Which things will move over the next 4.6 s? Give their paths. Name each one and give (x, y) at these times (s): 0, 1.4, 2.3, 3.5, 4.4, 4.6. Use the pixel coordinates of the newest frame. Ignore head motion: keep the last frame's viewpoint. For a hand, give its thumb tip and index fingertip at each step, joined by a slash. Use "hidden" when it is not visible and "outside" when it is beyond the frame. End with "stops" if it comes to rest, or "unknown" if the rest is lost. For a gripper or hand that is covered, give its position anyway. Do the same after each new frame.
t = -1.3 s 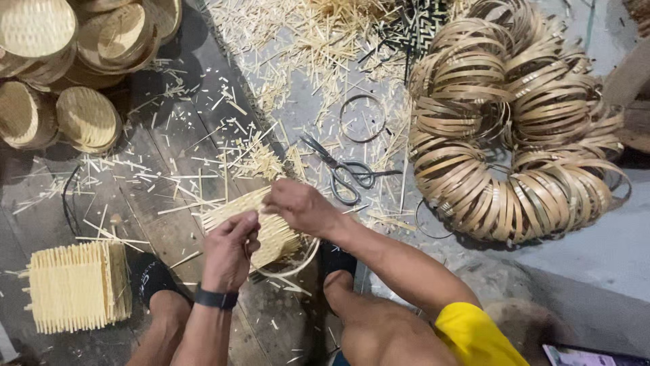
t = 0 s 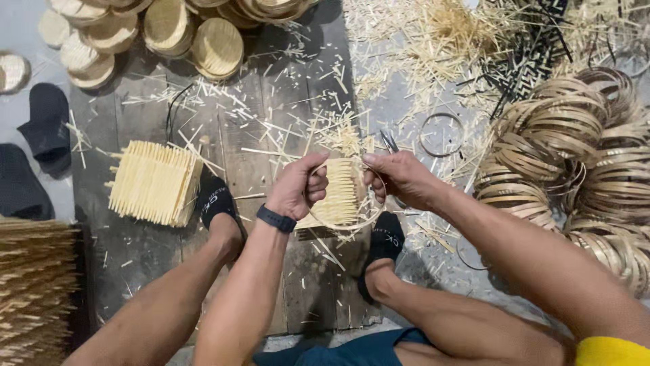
woven bamboo mat: (331, 195) (331, 195) (331, 195) (331, 195) (332, 172) (341, 160)
thin bamboo ring: (343, 193) (339, 182) (330, 172) (338, 138) (335, 150) (351, 148)
left hand: (324, 154)/(314, 170) (313, 178)/(307, 175) (304, 162)/(298, 163) (329, 104)/(324, 110) (316, 125)/(309, 121) (343, 137)/(338, 119)
right hand: (369, 158)/(368, 181) (361, 172)/(365, 168) (353, 160)/(356, 157) (350, 116)/(356, 127) (366, 77)/(370, 78) (494, 100)/(508, 89)

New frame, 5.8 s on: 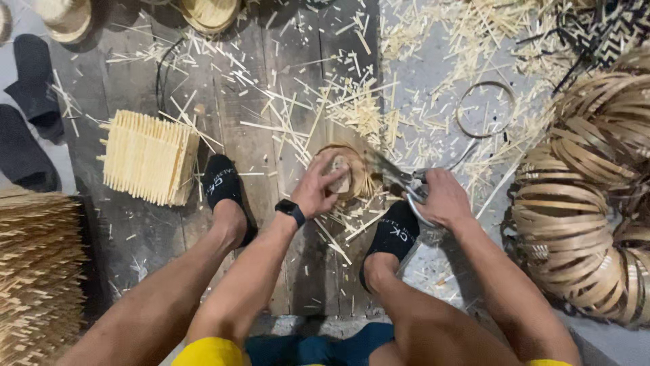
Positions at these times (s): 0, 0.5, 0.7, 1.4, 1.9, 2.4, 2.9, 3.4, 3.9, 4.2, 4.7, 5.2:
large metal scissors: (406, 183) (393, 166) (390, 165) (390, 165) (379, 162) (383, 161) (388, 161) (388, 162) (386, 160) (385, 161) (380, 160) (425, 137)
round wooden mold with handle: (339, 173) (333, 163) (338, 165) (338, 168) (331, 164) stops
woven bamboo mat: (341, 174) (337, 166) (339, 167) (337, 171) (332, 167) stops
thin bamboo ring: (340, 173) (333, 163) (337, 165) (335, 169) (331, 166) stops
left hand: (338, 196)/(350, 167) (342, 177)/(321, 146) (343, 179)/(328, 144) (332, 187)/(343, 151) (348, 180)/(341, 148) (337, 186)/(347, 159) (333, 181)/(339, 146) (346, 181)/(335, 149) (344, 183)/(344, 156) (341, 189)/(347, 162) (336, 185)/(347, 167) (316, 139)/(313, 138)
right hand: (407, 195)/(427, 179) (398, 177)/(420, 164) (400, 172)/(415, 162) (396, 177)/(418, 160) (385, 173)/(409, 161) (397, 168)/(410, 158) (405, 169)/(416, 168) (403, 166)/(414, 159) (402, 170)/(417, 156) (402, 166)/(413, 161) (388, 171)/(413, 159) (417, 170)/(449, 144)

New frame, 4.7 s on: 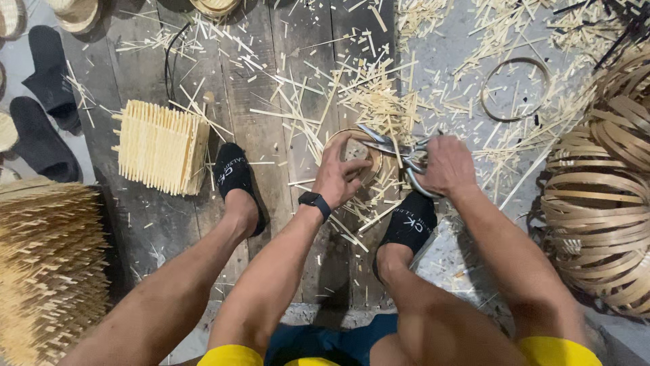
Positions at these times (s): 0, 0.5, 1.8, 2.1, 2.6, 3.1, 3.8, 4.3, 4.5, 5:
large metal scissors: (402, 153) (451, 127) stops
round wooden mold with handle: (354, 155) (353, 158) (348, 169) (348, 167) (357, 170) (378, 175) (351, 168) (324, 170) stops
woven bamboo mat: (354, 157) (354, 158) (349, 171) (348, 164) (359, 154) (307, 116) outside stops
thin bamboo ring: (354, 157) (354, 158) (349, 171) (348, 164) (359, 154) (307, 116) outside stops
woven bamboo mat: (158, 146) (158, 146) (158, 146) (158, 146) (158, 146) (158, 146) (158, 146) (158, 146) (155, 141) (208, 96)
left hand: (356, 182)/(368, 163) (335, 133)/(332, 131) (331, 184)/(337, 181) (328, 174)/(328, 165) (343, 146)/(346, 140) (260, 93)/(274, 102) (338, 159)/(342, 165) (179, 127)/(151, 113) (173, 158)/(140, 153) (210, 143)/(209, 133)
right hand: (411, 166)/(438, 152) (442, 163)/(478, 136) (374, 173)/(378, 175) (377, 161)/(377, 173) (365, 162)/(362, 169) (398, 162)/(380, 161) (374, 164)/(356, 162) (350, 173)/(349, 171) (354, 175)/(351, 183) (376, 165)/(366, 168)

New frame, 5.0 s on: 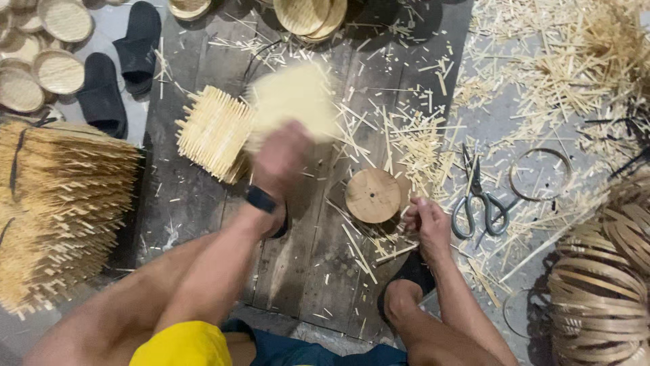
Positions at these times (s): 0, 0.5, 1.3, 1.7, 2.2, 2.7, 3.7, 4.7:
woven bamboo mat: (292, 104) (375, 195) (367, 196) stops
thin bamboo ring: (539, 174) (539, 174) (539, 174) (502, 181) (433, 281) (396, 280) (360, 212) (358, 208)
left hand: (303, 139)/(307, 132) (349, 190)/(334, 176) (348, 175)/(326, 158) (454, 208)/(464, 184) (409, 247)/(420, 238) (345, 200)/(352, 249) (335, 181)/(336, 192) (330, 206)/(329, 199)
right hand: (422, 200)/(409, 201) (404, 204)/(408, 204) (539, 204)/(545, 186) (520, 190)/(517, 189) (424, 280)/(430, 267) (355, 259)/(355, 253) (391, 213)/(385, 219) (379, 220)/(386, 215)

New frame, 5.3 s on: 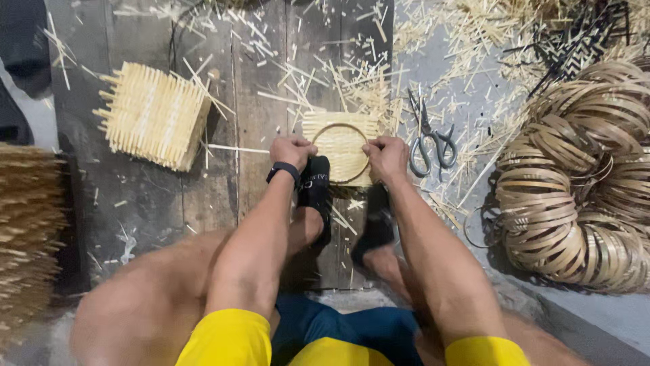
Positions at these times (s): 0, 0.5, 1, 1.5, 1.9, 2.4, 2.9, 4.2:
round wooden mold with handle: hidden hidden hidden hidden hidden hidden (382, 124) (409, 112)
woven bamboo mat: (340, 148) (340, 148) (340, 148) (340, 148) (340, 148) (340, 148) (368, 115) (379, 130)
thin bamboo ring: (339, 153) (340, 145) (343, 136) (345, 127) (355, 141) (348, 127) (381, 116) (410, 110)
left hand: (315, 150)/(308, 145) (315, 146)/(306, 138) (341, 108)/(341, 108) (349, 88)/(346, 94) (345, 101)/(336, 106) (334, 97)/(332, 111) (380, 122)/(376, 105) (410, 131)/(414, 89)
right hand: (366, 147)/(370, 143) (364, 137)/(370, 140) (333, 162)/(331, 177) (364, 108)/(370, 123) (381, 97)/(385, 104) (346, 91)/(353, 97) (558, 100)/(568, 95) (457, 135)/(476, 125)

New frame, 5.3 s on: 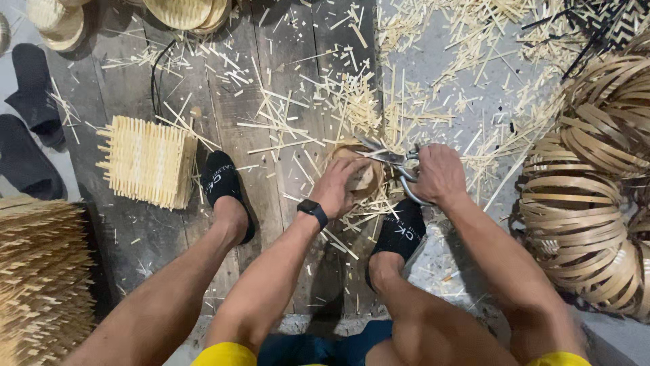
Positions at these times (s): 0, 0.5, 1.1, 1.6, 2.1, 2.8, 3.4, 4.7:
large metal scissors: (398, 162) (396, 162) (395, 167) (396, 166) (393, 165) (403, 166) (444, 142) (444, 142)
round wooden mold with handle: (355, 172) (350, 169) (340, 172) (337, 170) (338, 169) (346, 170) (354, 185) (358, 183)
woven bamboo mat: (354, 172) (348, 170) (339, 173) (337, 171) (339, 171) (345, 170) (354, 174) (352, 173)
thin bamboo ring: (354, 172) (348, 170) (339, 172) (336, 171) (338, 170) (345, 170) (355, 173) (349, 175)
left hand: (357, 195)/(367, 162) (353, 192)/(362, 171) (351, 187)/(332, 152) (343, 184)/(335, 154) (357, 188)/(351, 160) (347, 199)/(362, 180) (342, 160)/(341, 152) (335, 176)/(331, 166)
right hand: (412, 174)/(429, 161) (411, 174)/(429, 168) (405, 175)/(425, 163) (408, 174)/(422, 164) (405, 182)/(425, 168) (413, 170)/(422, 167) (376, 176)/(376, 162) (355, 191)/(360, 187)

